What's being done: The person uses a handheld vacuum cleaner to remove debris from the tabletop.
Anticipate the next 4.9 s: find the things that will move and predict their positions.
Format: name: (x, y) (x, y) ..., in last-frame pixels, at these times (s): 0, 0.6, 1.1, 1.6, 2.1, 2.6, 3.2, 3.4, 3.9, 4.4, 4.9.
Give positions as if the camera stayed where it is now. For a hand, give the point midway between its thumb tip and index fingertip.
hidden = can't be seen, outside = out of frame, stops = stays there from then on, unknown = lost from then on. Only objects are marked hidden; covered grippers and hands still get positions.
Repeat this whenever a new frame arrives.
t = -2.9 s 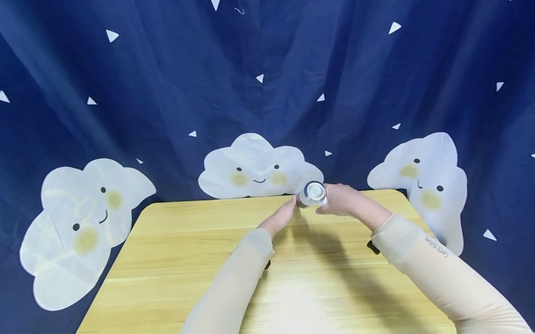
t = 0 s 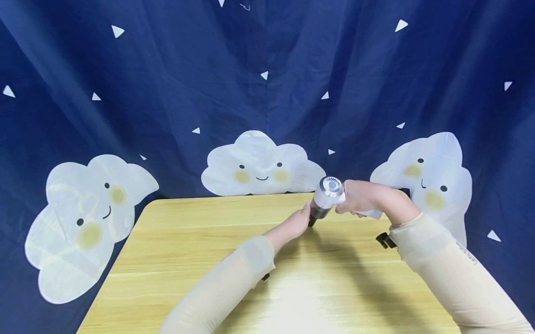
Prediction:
white handheld vacuum cleaner: (327, 197) (320, 199) (315, 204) (311, 207) (310, 209) (309, 208) (305, 208) (303, 209) (298, 210) (292, 217) (291, 221)
left hand: (310, 207) (300, 207) (294, 207) (290, 207) (285, 210) (285, 211) (279, 214) (276, 215) (269, 217) (265, 221) (262, 225)
right hand: (341, 213) (332, 218) (323, 219) (319, 221) (317, 224) (315, 223) (311, 226) (307, 225) (301, 222) (299, 226) (298, 231)

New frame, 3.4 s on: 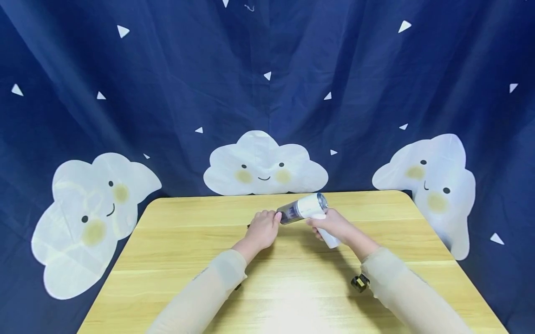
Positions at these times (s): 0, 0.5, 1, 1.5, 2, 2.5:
white handheld vacuum cleaner: (304, 209) (299, 211) (294, 217) (292, 221) stops
left hand: (277, 215) (271, 217) (266, 220) (264, 225) stops
right hand: (308, 225) (302, 223) (301, 226) (300, 231) stops

